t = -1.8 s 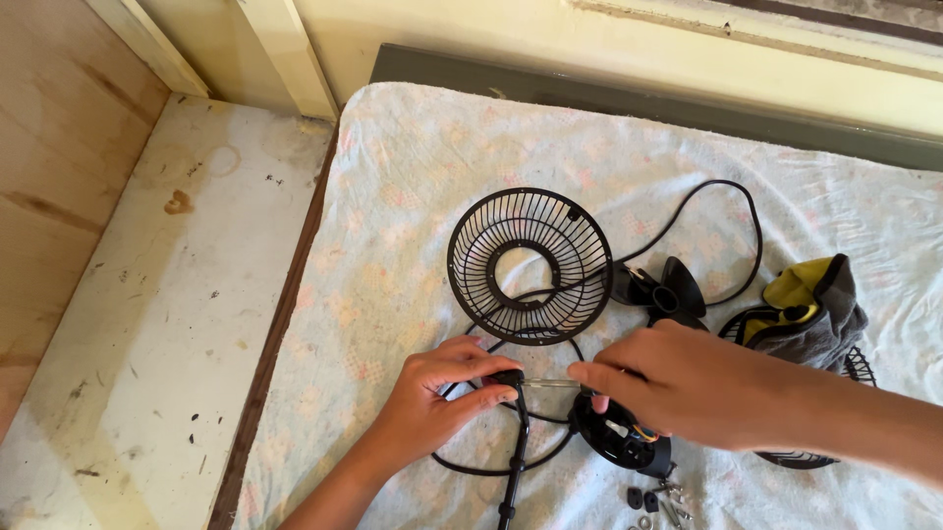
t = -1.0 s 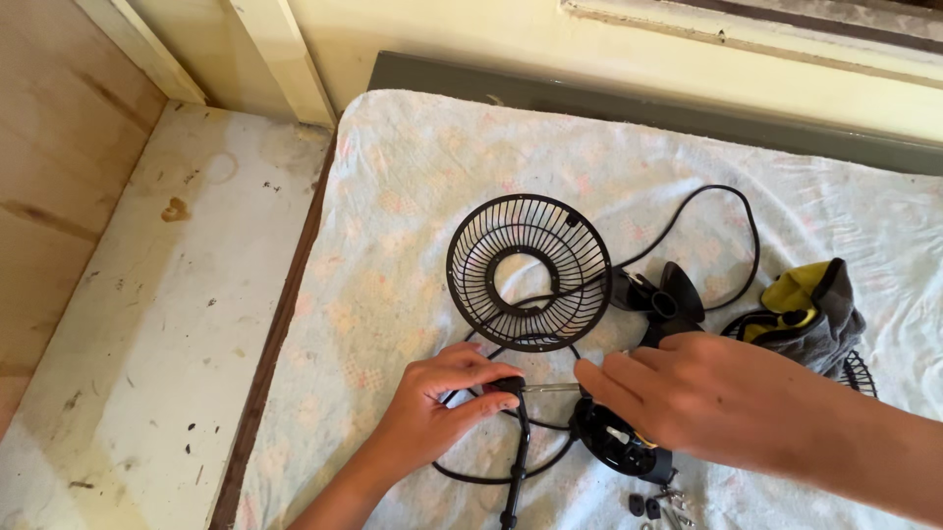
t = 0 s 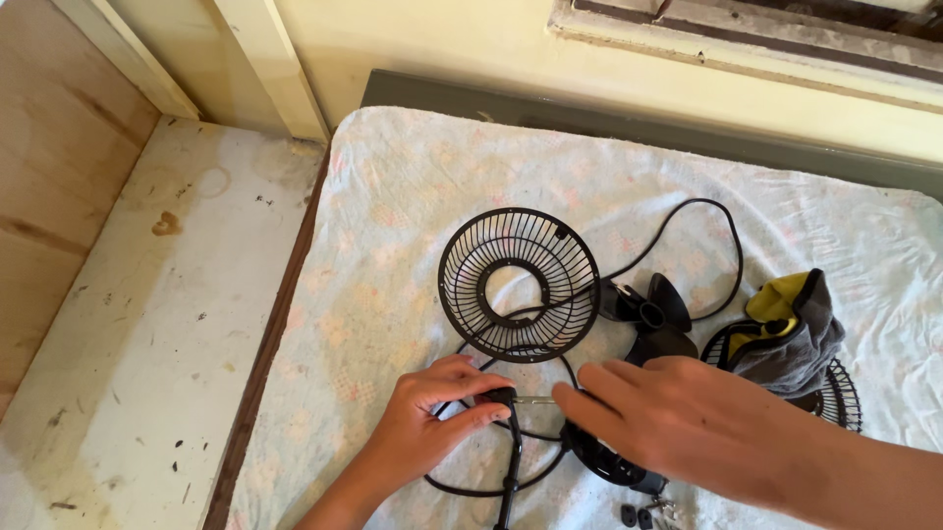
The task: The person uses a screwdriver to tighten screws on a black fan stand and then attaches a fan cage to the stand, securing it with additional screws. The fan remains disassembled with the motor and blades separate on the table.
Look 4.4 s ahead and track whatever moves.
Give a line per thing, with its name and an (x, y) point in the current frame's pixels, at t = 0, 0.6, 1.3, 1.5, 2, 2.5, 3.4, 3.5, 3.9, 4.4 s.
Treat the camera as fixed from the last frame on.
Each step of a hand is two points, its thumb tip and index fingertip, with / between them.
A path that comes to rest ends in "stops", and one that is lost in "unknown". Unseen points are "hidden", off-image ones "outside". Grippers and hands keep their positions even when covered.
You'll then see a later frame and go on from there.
black-handled screwdriver: (554, 400) (555, 399) (574, 409) (575, 400) (556, 399) (566, 402) (571, 400) (579, 398) (569, 400) (566, 404)
right hand: (633, 427)/(575, 390) (633, 417)/(570, 385) (566, 397)/(584, 442) (572, 408)/(584, 419) (625, 425)/(565, 397) (630, 418)/(572, 376) (575, 407)/(600, 425) (576, 431)/(572, 381) (622, 426)/(562, 398) (607, 439)/(581, 395)

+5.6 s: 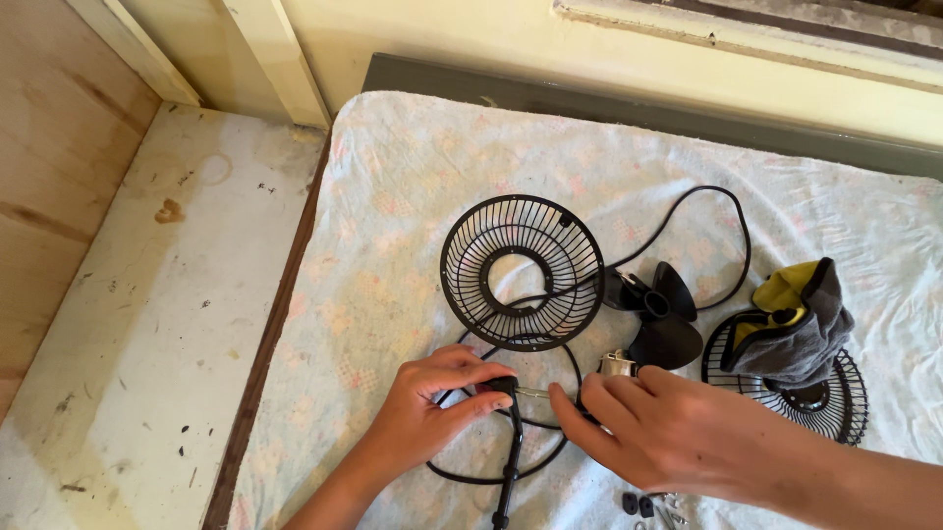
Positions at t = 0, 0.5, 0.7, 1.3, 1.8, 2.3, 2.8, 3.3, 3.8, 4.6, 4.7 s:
black-handled screwdriver: (575, 399) (571, 397) (559, 394) (578, 393) (591, 515) outside outside (594, 511) (585, 476) (558, 482) (558, 477)
black U-shaped fan stand: (507, 492) (507, 492) (507, 489) (506, 488) (506, 494) (508, 490) (474, 435) (448, 430) (461, 445) (483, 377) (481, 377)
left hand: (506, 404)/(509, 374) (507, 403)/(510, 373) (508, 401)/(512, 371) (506, 400)/(509, 371) (506, 415)/(511, 378) (504, 432)/(514, 405) (428, 421)/(439, 368) (394, 429)/(389, 399) outside/(352, 511) outside outside
right hand: (625, 416)/(565, 387) (641, 436)/(567, 386) (575, 423)/(555, 394) (570, 406)/(557, 409) outside/(573, 511) outside outside (560, 503)/(530, 476) (551, 473)/(531, 425) (522, 489)/(504, 447) (525, 483)/(504, 447)

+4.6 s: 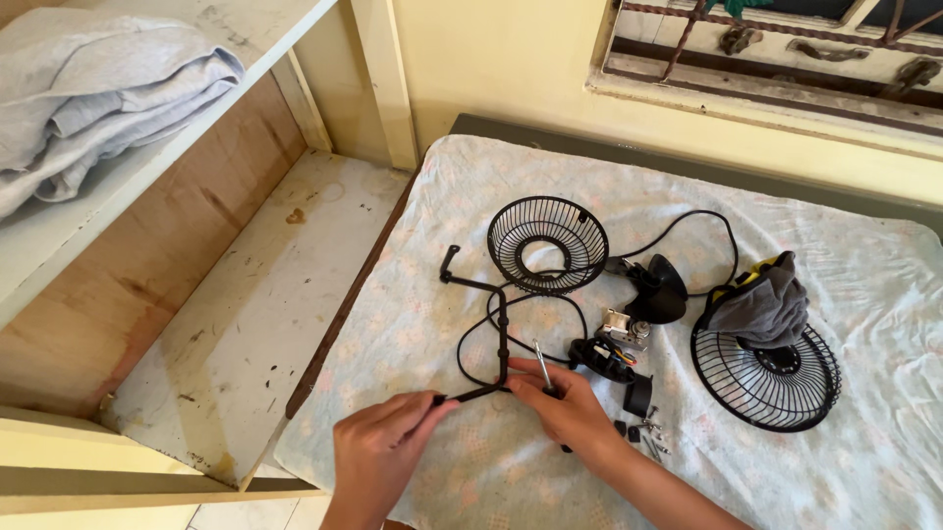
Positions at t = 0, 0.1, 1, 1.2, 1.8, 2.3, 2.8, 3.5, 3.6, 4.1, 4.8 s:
black-handled screwdriver: (551, 392) (552, 390) (552, 305) (572, 300) (665, 304) (638, 324) (603, 358) (695, 450) (697, 449) (689, 444) (672, 444)
black wire fan cage with open center: (548, 246) (548, 246) (545, 247) (550, 247) (564, 246) (533, 257) (502, 271) (492, 271) (495, 273) (506, 278) (512, 281)
left hand: (449, 403)/(431, 398) (458, 411)/(437, 405) (457, 407)/(436, 398) (473, 414)/(452, 404) (489, 352)/(488, 337) (548, 296)/(550, 269) (541, 332)/(524, 309) (538, 339)/(525, 297) (539, 342)/(527, 298) (550, 345)/(536, 297) (546, 348)/(535, 304)
right hand: (518, 385)/(510, 365) (521, 384)/(510, 367) (549, 304)/(543, 284) (570, 307)/(558, 285) (625, 303)/(612, 300) (592, 336)/(574, 326) (557, 370)/(553, 339) (667, 454)/(656, 425) (665, 452)/(651, 413) (656, 446)/(649, 415) (646, 446)/(639, 415)

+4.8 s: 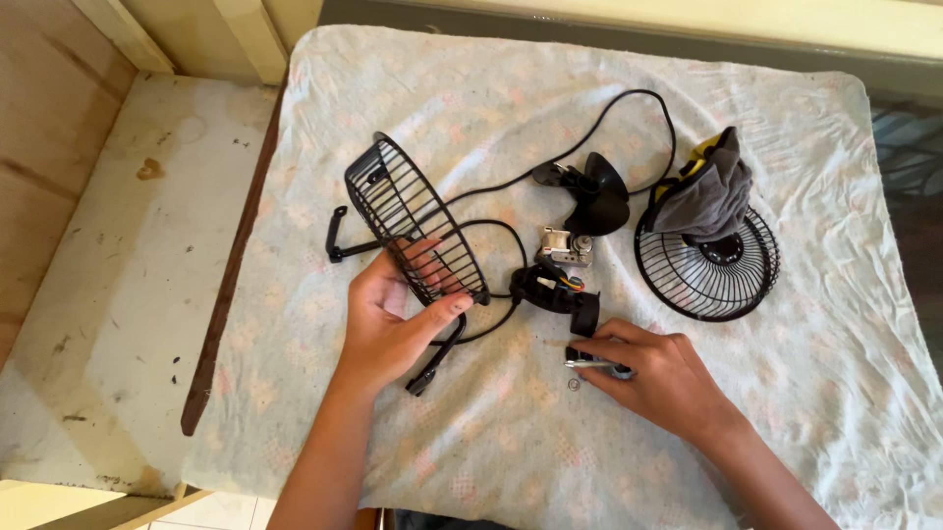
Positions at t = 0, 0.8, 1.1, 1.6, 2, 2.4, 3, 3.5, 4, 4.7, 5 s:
black-handled screwdriver: (607, 365) (574, 339) (572, 337) (572, 332) (570, 337) (566, 347) (560, 349) (553, 353) stops
black wire fan cage with open center: (415, 224) (419, 232) (419, 233) (417, 239) (413, 252) (410, 250) (408, 251) (410, 250) (413, 250) (409, 250) (403, 246)
small black plastic spacer: (572, 353) (519, 331) (506, 313) (505, 296) (504, 293) (499, 289) (496, 289) (496, 287) (499, 289) (494, 294) (487, 292)
left hand: (462, 300)/(441, 251) (472, 308)/(448, 256) (474, 310)/(449, 255) (478, 313)/(467, 292) (483, 317)/(476, 290) (481, 314)/(472, 285) (477, 315)/(462, 266) (480, 311)/(456, 250) (484, 313)/(460, 253) (480, 314)/(456, 252) (472, 312)/(452, 257)
right hand: (583, 372)/(573, 342) (521, 349)/(525, 330) (513, 335)/(526, 314) (512, 312)/(521, 305) (512, 308)/(521, 303) (506, 311)/(518, 291) (505, 309)/(515, 291) (505, 307)/(515, 290) (507, 305)/(517, 291) (500, 309)/(512, 297) (504, 315)/(508, 295)

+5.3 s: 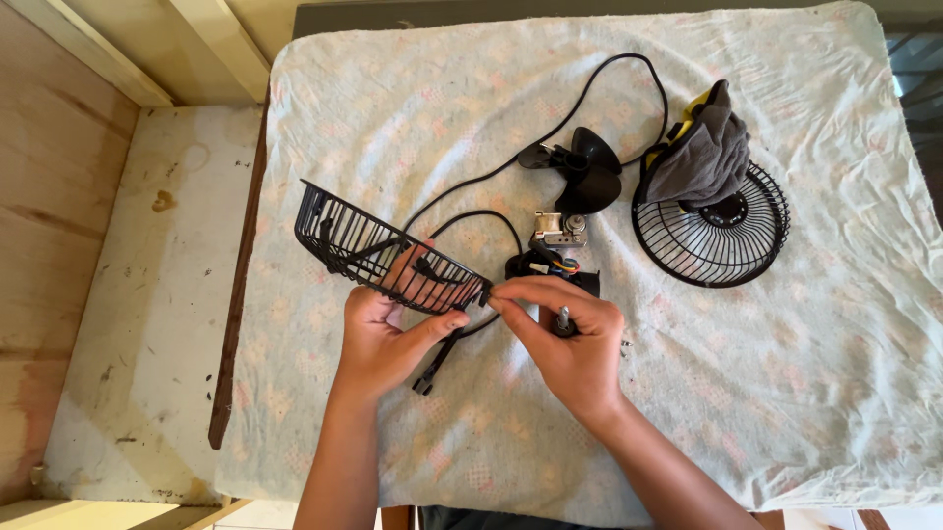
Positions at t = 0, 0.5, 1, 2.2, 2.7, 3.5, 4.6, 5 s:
black-handled screwdriver: (564, 322) (569, 317) (559, 339) (547, 362) (548, 371) (541, 354) (545, 348) (557, 354)
black wire fan cage with open center: (389, 253) (408, 255) (416, 253) (416, 253) (419, 255) (409, 251) (415, 249) (419, 245)
small black plastic spacer: (486, 294) (491, 312) (488, 325) (489, 323) (492, 325) (483, 318) (489, 313) (498, 316)
left hand: (462, 321)/(452, 279) (470, 344)/(462, 311) (474, 347)/(457, 287) (478, 342)/(454, 270) (478, 348)/(449, 258) (470, 338)/(443, 254) (479, 334)/(449, 251) (493, 330)/(448, 248)
right hand: (507, 303)/(503, 290) (502, 325)/(501, 300) (498, 339)/(497, 314) (505, 336)/(499, 310) (503, 341)/(502, 313) (503, 333)/(494, 304) (506, 319)/(505, 297) (514, 317)/(513, 297)

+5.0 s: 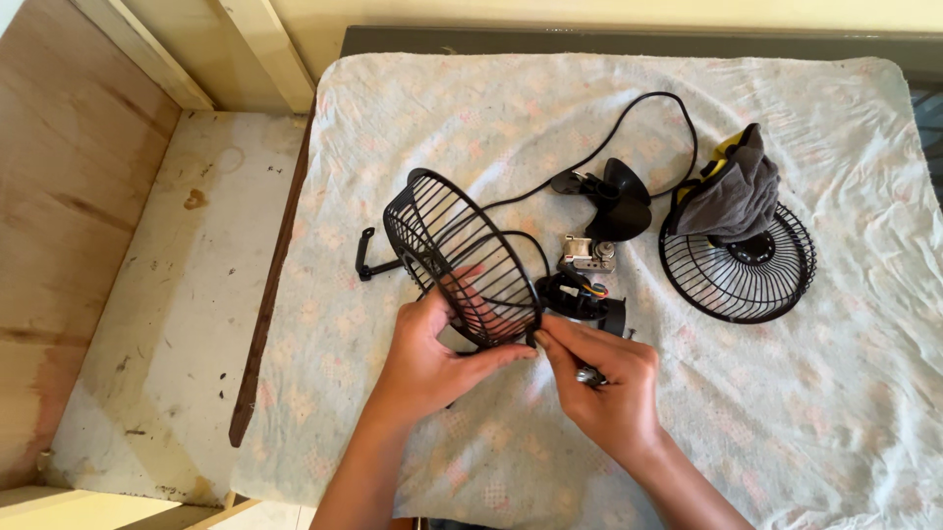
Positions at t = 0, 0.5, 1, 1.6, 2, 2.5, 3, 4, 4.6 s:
black-handled screwdriver: (589, 377) (617, 359) (618, 364) (605, 375) (602, 380) (601, 391) (597, 389) (601, 397) (602, 387)
black wire fan cage with open center: (463, 259) (465, 250) (472, 245) (478, 246) (481, 251) (486, 254) (482, 252) (488, 253) (474, 256)
left hand: (529, 348)/(491, 264) (542, 336)/(497, 297) (542, 344)/(503, 284) (535, 341)/(506, 285) (532, 345)/(517, 291) (544, 349)/(509, 271) (538, 346)/(503, 269) (543, 351)/(514, 260) (524, 354)/(499, 265)
right hand: (548, 336)/(548, 317) (561, 330)/(560, 314) (562, 335)/(562, 321) (556, 338)/(558, 318) (554, 343)/(552, 316) (557, 347)/(558, 325) (555, 343)/(559, 320) (564, 345)/(573, 323) (557, 345)/(556, 318)

